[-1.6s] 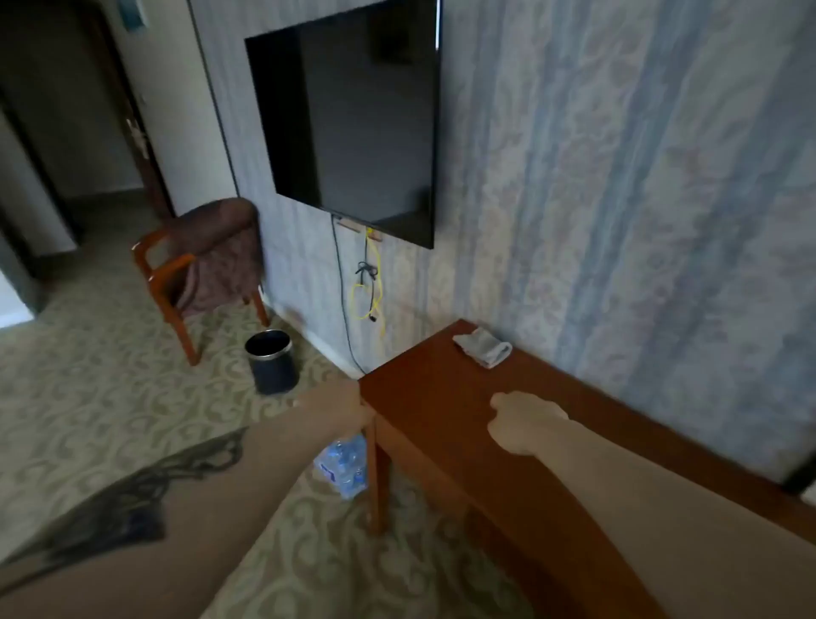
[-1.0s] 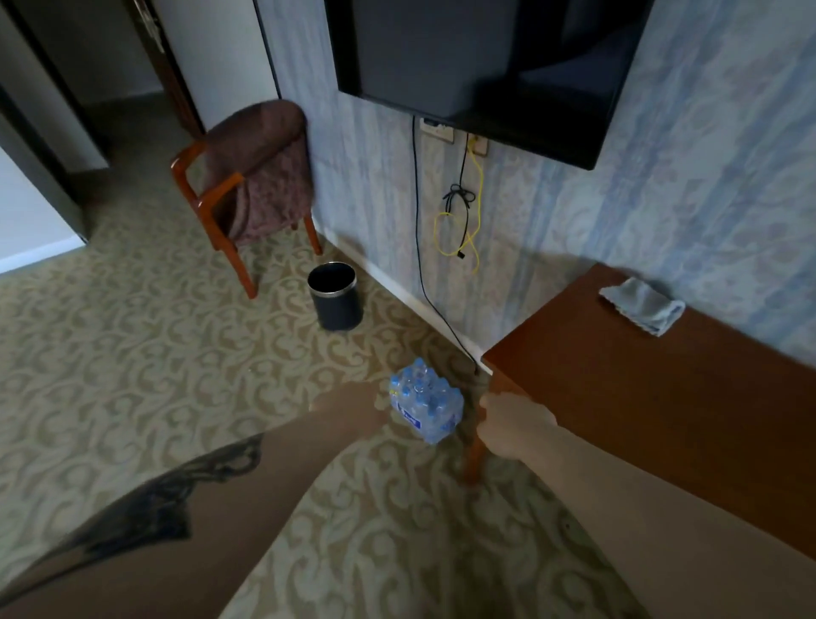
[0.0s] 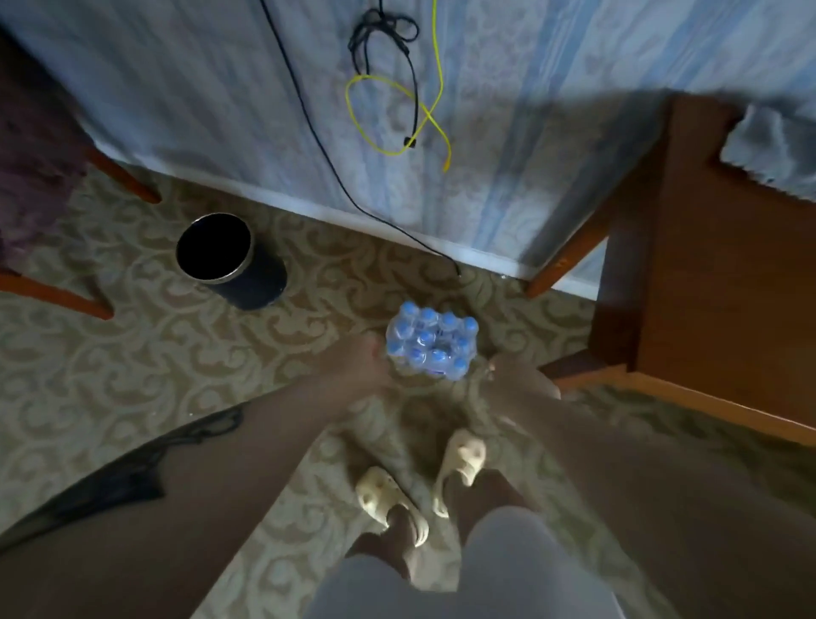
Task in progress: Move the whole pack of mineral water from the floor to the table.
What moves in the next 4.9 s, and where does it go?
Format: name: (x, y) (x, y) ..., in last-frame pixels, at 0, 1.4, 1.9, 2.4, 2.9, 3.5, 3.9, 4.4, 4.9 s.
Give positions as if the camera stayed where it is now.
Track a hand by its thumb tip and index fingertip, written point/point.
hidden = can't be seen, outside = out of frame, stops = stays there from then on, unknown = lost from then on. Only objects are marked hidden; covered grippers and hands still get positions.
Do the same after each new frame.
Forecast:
shrink-wrapped pack of water bottles: (432, 342) (434, 345) (418, 360) (406, 365) (454, 325) outside outside outside outside
left hand: (386, 358)/(384, 364) (400, 312)/(396, 323) (391, 318)/(385, 334) (370, 299)/(363, 321) (411, 209)/(409, 255) outside/(784, 157) unknown
right hand: (495, 380)/(489, 368) (470, 330)/(465, 340) (450, 342)/(459, 359) (460, 343)/(465, 373) (559, 282)/(542, 344) outside unknown

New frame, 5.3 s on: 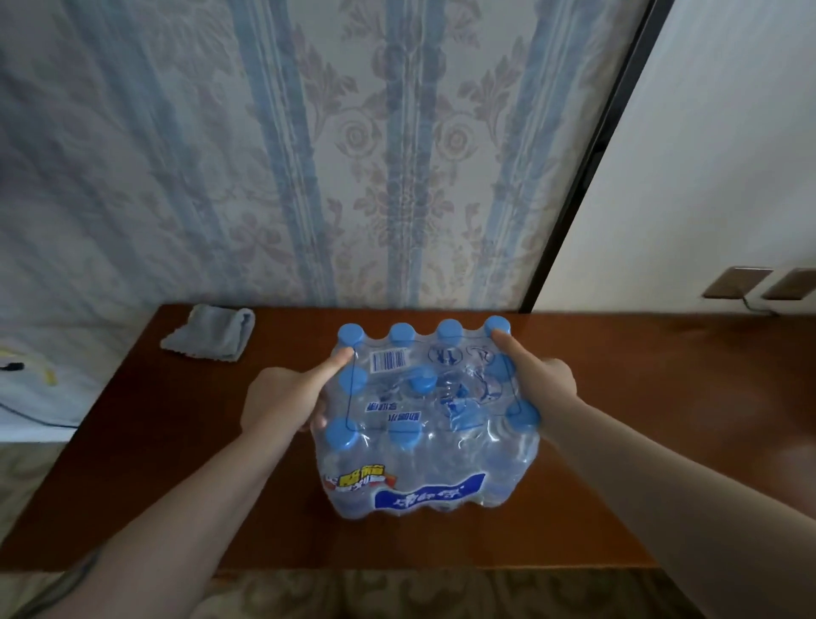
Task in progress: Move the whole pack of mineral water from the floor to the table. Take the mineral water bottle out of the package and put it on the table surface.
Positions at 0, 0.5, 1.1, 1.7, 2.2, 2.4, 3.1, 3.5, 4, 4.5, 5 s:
shrink-wrapped pack of water bottles: (425, 417) (368, 389) (341, 387) stops
water bottle with blue cap: hidden (344, 369) (344, 369) (344, 369) (333, 371) (338, 369) (304, 245) (411, 227) (474, 361) (463, 377) (462, 384)
left hand: (351, 342)/(325, 409) (302, 312)/(279, 365) (265, 314)/(247, 338) (291, 349)/(307, 327) (287, 347)/(301, 332) (289, 348)/(302, 332) (354, 289)/(318, 258) (453, 294)/(420, 246) (342, 349)/(351, 342) (363, 367)/(361, 371) (356, 406)/(338, 401)
right hand: (491, 329)/(499, 369) (436, 306)/(450, 351) (408, 307)/(442, 341) (364, 350)/(360, 355) (303, 356)/(343, 358) (310, 348)/(349, 352) (241, 122)/(302, 155) (382, 234)/(419, 181) (455, 357)/(486, 328) (462, 393)/(471, 349) (346, 356)/(342, 364)

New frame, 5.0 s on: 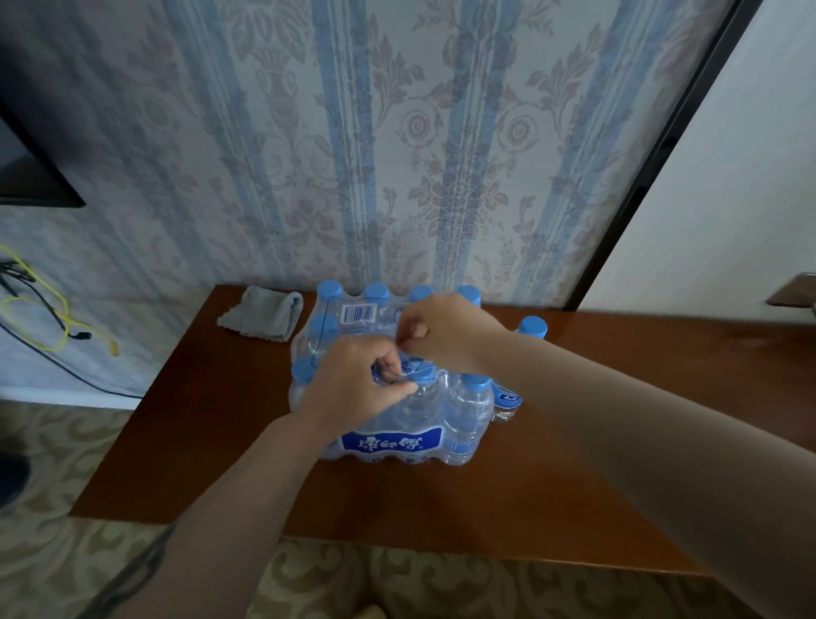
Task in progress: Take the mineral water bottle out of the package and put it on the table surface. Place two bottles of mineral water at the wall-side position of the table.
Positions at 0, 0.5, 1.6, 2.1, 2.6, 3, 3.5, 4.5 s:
water bottle with blue cap: (514, 376) (514, 376) (514, 376) (523, 380) (532, 378) (570, 396) (578, 397) (657, 311)
water bottle with blue cap: (418, 407) (421, 403) (576, 223) (642, 416) (646, 412) (643, 410) (625, 408) (731, 316)
left hand: (414, 388)/(400, 382) (413, 383)/(392, 374) (539, 332)/(514, 272) (553, 352)/(559, 311) (561, 356)/(565, 333) (596, 362)/(598, 336) (615, 402)/(604, 360) (700, 310)/(675, 283)
right hand: (407, 340)/(402, 347) (393, 362)/(415, 339) (582, 93)/(633, 102) (636, 357)/(671, 369) (648, 399)/(656, 362) (638, 375)/(666, 362) (611, 411)/(639, 364) (731, 320)/(734, 272)

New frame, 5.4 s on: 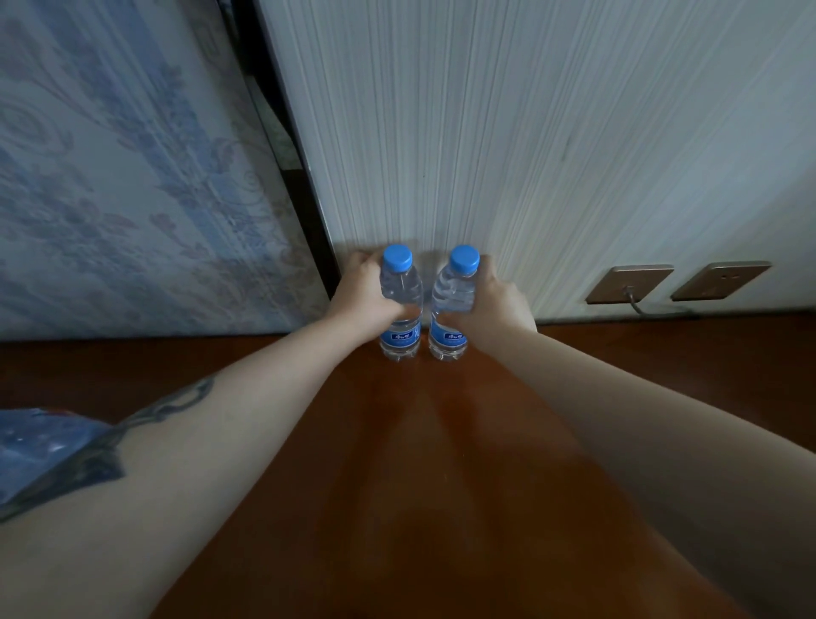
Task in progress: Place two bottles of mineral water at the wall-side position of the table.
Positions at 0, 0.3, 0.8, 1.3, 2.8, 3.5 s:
left hand: (419, 305)/(400, 261) (419, 304)/(399, 258) (416, 300)/(396, 254) (393, 270)/(408, 237) (424, 308)/(390, 289) (421, 313)/(380, 277)
right hand: (442, 312)/(471, 271) (443, 314)/(471, 271) (449, 303)/(465, 255) (461, 271)/(453, 237) (442, 298)/(471, 264) (436, 313)/(477, 274)

